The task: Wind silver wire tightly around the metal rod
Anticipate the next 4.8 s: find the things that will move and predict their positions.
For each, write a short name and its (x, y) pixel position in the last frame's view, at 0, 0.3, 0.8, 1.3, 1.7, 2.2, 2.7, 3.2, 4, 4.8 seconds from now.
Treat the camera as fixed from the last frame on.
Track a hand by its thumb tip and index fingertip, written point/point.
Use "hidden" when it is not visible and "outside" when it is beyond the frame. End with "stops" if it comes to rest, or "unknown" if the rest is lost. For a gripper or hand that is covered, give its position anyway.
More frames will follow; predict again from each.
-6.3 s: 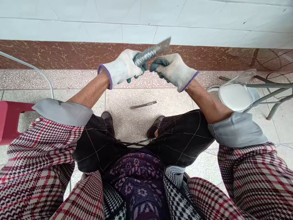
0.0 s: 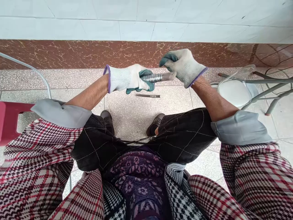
rod wrapped with silver wire: (151, 78) (135, 56) (144, 54) (146, 75) (140, 50) (130, 41) (118, 31) (130, 53) (144, 76) (145, 77)
thin silver wire strand: hidden hidden (150, 61) hidden hidden hidden (131, 56) hidden hidden hidden
thin bare flat stick: (148, 96) (148, 97) (137, 98) (147, 96) (143, 91) (150, 102) (145, 96) (146, 109) (144, 100) (148, 104)
left hand: (152, 90)/(150, 88) (139, 72)/(138, 63) (144, 70)/(147, 61) (145, 81)/(145, 79) (141, 64)/(140, 57) unknown
right hand: (159, 64)/(159, 69) (147, 77)/(147, 81) (151, 68)/(154, 69) (152, 69)/(155, 72) (141, 74)/(144, 75) (143, 77)/(146, 77) (135, 75)/(135, 78) (147, 71)/(148, 76) (150, 71)/(150, 76) (155, 69)/(155, 70)

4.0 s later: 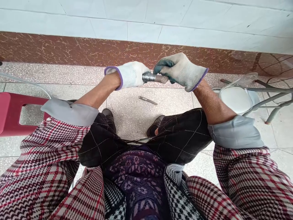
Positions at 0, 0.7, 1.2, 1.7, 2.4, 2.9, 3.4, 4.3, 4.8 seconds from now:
rod wrapped with silver wire: (148, 77) (150, 78) (143, 74) (144, 43) (148, 46) (145, 76) (149, 55) (147, 62) (146, 65)
thin silver wire strand: hidden hidden hidden (154, 51) (156, 54) (156, 57) (155, 61) hidden hidden
thin bare flat stick: (148, 100) (151, 104) (152, 102) (154, 105) (157, 103) (154, 106) (150, 106) (151, 103) (150, 99)
left hand: (142, 83)/(144, 82) (144, 85)/(147, 83) (138, 77)/(139, 76) (143, 59)/(147, 54) (147, 66)/(153, 60) (137, 81)/(139, 82) (151, 72)/(152, 66) unknown
right hand: (156, 72)/(155, 76) (161, 70)/(161, 71) (153, 77)/(154, 83) (155, 68)/(155, 69) (155, 67)/(156, 69) (154, 74)/(158, 77) (155, 67)/(157, 66) (158, 73)/(159, 75) (152, 81)/(151, 82)

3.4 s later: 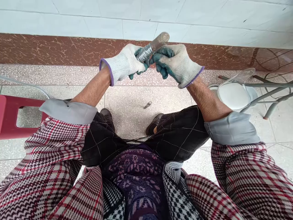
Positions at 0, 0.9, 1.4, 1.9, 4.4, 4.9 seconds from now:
rod wrapped with silver wire: (145, 53) (144, 60) (143, 63) (148, 58) hidden (139, 43)
thin bare flat stick: (147, 105) (148, 101) (147, 98) (152, 98) (145, 100) (152, 91)
right hand: (151, 65)/(153, 65) (154, 71)/(155, 73) (148, 80)/(147, 81) (155, 62)/(158, 65) (154, 70)/(153, 71) (149, 74)/(149, 75)

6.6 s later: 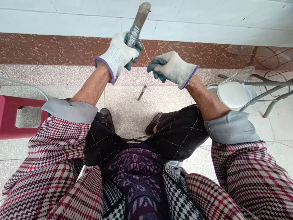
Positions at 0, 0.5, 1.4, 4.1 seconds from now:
rod wrapped with silver wire: (134, 35) (147, 73) (146, 76) hidden
thin silver wire strand: (146, 51) (147, 59) (150, 69) hidden
thin bare flat stick: (142, 93) (146, 103) (140, 105) (146, 97)
left hand: (141, 58)/(142, 48) (142, 79)/(143, 77) (140, 80)/(143, 80) unknown
right hand: (148, 72)/(149, 74) (157, 66)/(157, 68) (156, 69)/(155, 72) (152, 68)/(149, 74)

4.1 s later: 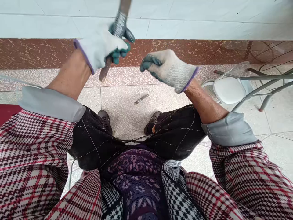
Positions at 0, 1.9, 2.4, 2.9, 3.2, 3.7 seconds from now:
rod wrapped with silver wire: hidden hidden (130, 55) (142, 58) (134, 53) (144, 61)
thin bare flat stick: (141, 99) (144, 110) (140, 104) stops
right hand: (146, 69)/(144, 75) (155, 58)/(156, 59) (139, 88)/(139, 91) (144, 68)/(147, 71) (137, 79)/(140, 80) (148, 64)/(153, 67)

